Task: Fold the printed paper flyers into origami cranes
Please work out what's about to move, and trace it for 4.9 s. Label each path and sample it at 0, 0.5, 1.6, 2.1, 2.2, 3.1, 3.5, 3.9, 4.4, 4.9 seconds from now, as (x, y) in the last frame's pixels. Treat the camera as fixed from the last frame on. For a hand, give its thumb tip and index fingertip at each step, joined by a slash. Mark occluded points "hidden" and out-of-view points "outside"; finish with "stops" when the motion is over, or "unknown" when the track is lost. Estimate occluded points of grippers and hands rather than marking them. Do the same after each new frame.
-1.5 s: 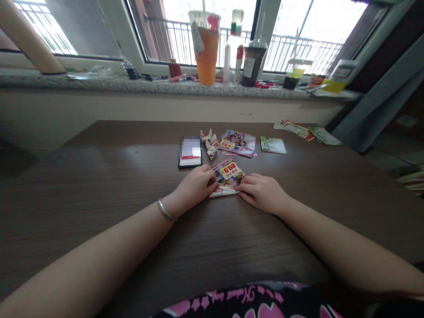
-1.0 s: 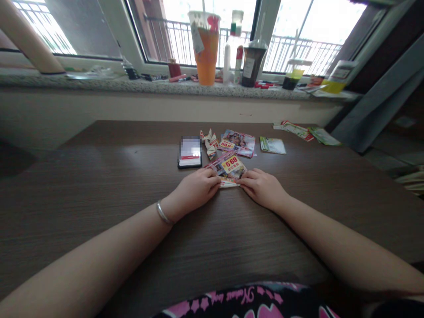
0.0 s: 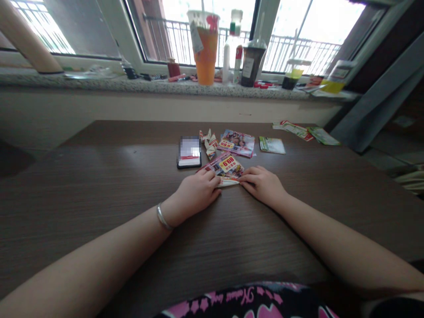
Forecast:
left hand: (220, 190)/(220, 184) (220, 191)/(221, 185) (221, 191)/(224, 180) (222, 191)/(227, 180) (223, 192)/(228, 180) (228, 199)/(234, 185) stops
right hand: (240, 183)/(238, 183) (240, 184)/(236, 183) (239, 184)/(235, 183) (240, 183)/(238, 183) (240, 184)/(239, 184) (241, 186)/(238, 185) (241, 187)/(237, 187) (247, 185)/(245, 187) (254, 185)/(252, 186) (259, 183)/(258, 184)

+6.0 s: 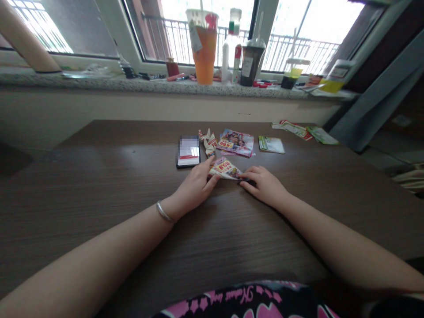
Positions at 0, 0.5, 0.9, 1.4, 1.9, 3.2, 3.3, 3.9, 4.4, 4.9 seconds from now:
left hand: (217, 176)/(215, 157) (216, 180)/(221, 163) (223, 186)/(223, 189) (228, 193)/(223, 196) (219, 179)/(215, 181) (222, 187)/(227, 185) (223, 187)/(228, 184) (222, 186)/(229, 181) stops
right hand: (241, 184)/(238, 179) (242, 185)/(239, 181) (245, 188)/(244, 189) (245, 189)/(245, 191) (241, 186)/(242, 189) (239, 184)/(235, 184) stops

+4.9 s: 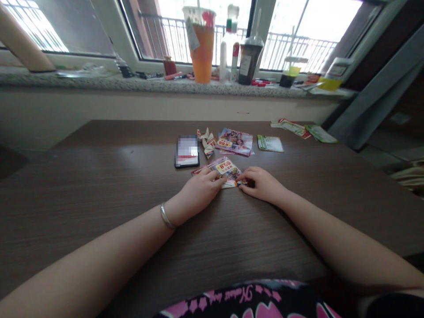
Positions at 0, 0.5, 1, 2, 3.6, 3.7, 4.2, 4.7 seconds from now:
left hand: (220, 186)/(228, 180) (221, 187)/(233, 182) (222, 188)/(232, 182) (224, 197)/(233, 185) (225, 199)/(230, 190) (221, 198)/(227, 191) (199, 191)/(214, 194) (191, 191)/(205, 199)
right hand: (241, 186)/(236, 183) (243, 185)/(239, 184) (243, 186)/(237, 188) (257, 187)/(253, 190) (243, 189)/(240, 190) stops

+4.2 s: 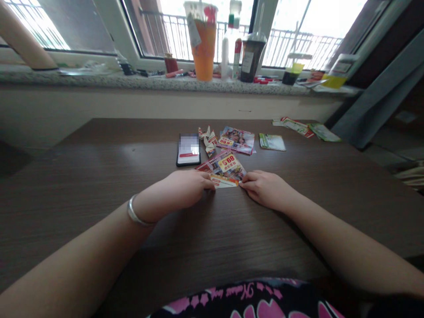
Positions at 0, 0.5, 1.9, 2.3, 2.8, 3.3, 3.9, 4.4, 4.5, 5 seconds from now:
colorful folded paper flyer with yellow price label: (225, 170) (225, 170) (232, 173) (233, 173) (233, 173) (233, 173) (239, 177) (231, 186) (230, 186) (229, 183)
left hand: (201, 189)/(216, 192) (193, 189)/(207, 197) (221, 198)/(233, 197) (221, 198)/(232, 197) (221, 197)/(232, 197) (221, 197)/(230, 198) (225, 202)/(235, 189) (226, 196)/(225, 188) (226, 196)/(226, 186) (222, 188)/(225, 182)
right hand: (244, 188)/(239, 189) (245, 189)/(240, 189) (259, 173)/(258, 164) (252, 174)/(253, 165) (255, 174)/(255, 161) (263, 173)/(257, 160) (255, 174)/(246, 169) (249, 182)/(241, 181) (247, 186)/(239, 184) (245, 198)/(236, 190)

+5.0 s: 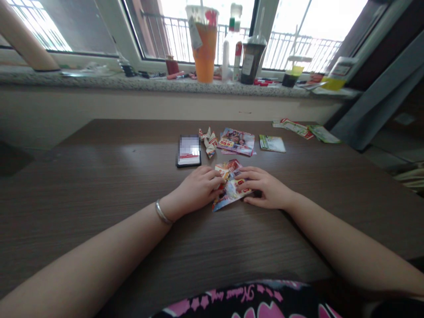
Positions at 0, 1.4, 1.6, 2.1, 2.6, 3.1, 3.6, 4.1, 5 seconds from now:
colorful folded paper flyer with yellow price label: (229, 185) (237, 180) (238, 180) (241, 179) (243, 178) stops
left hand: (223, 191)/(226, 185) (224, 194)/(233, 188) (225, 195)/(233, 188) (225, 204)/(236, 186) (227, 211)/(238, 186) (227, 212)/(238, 188) (226, 211)/(239, 191) (226, 210)/(241, 192) (227, 207)/(240, 195)
right hand: (245, 201)/(237, 192) (242, 199)/(245, 199) (242, 200)/(250, 200) (246, 185)/(249, 189) (248, 179)/(250, 182) (247, 177)/(251, 179) (250, 178)/(254, 180) (251, 176)/(256, 179) (240, 187)/(245, 189)

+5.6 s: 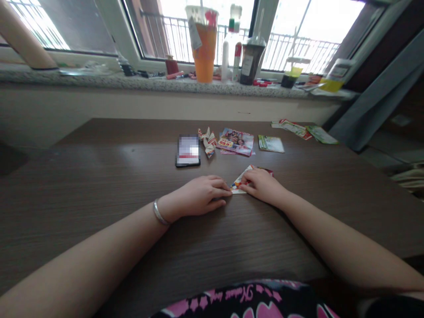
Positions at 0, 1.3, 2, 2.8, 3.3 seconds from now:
left hand: (226, 203)/(235, 197) (223, 198)/(227, 200) (225, 200)/(229, 196) (221, 198)/(221, 200) (219, 197)/(223, 202)
right hand: (239, 186)/(244, 187) (234, 193)/(237, 193) stops

